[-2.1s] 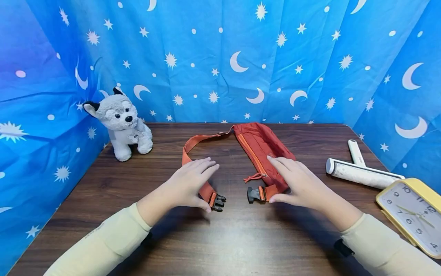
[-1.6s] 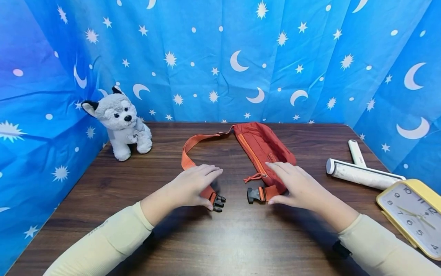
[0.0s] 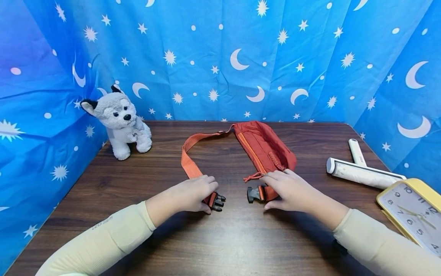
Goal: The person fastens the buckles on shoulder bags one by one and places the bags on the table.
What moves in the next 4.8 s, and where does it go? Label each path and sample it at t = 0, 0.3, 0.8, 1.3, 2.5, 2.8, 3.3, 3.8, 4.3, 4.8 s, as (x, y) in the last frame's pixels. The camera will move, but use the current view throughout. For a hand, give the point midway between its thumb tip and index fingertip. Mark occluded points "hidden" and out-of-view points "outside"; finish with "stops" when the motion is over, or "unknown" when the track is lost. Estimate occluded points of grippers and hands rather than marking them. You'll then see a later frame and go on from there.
left hand: (216, 203) (215, 203) (215, 204) (215, 203) (216, 201) (216, 199) (215, 197) (214, 196) stops

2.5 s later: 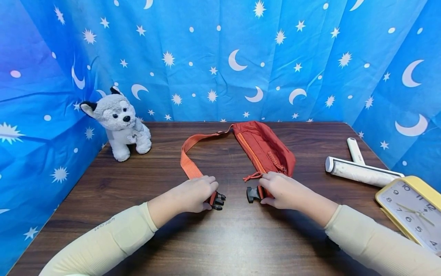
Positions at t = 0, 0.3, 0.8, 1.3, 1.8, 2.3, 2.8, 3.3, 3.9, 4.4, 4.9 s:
left hand: (215, 201) (216, 199) (214, 197) (214, 196) (215, 196) (216, 194) (217, 191) (219, 189) (220, 188) (222, 187) (224, 186)

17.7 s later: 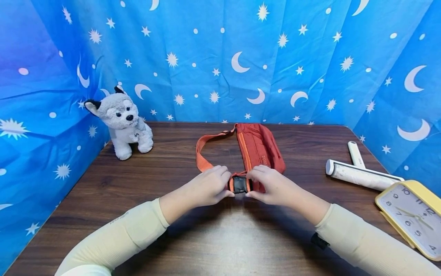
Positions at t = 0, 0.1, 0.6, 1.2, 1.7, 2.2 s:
left hand: (235, 187) (235, 187) (234, 190) (234, 192) (233, 196) (232, 198)
right hand: (250, 188) (250, 189) (249, 193) (248, 194) (248, 197) (248, 199)

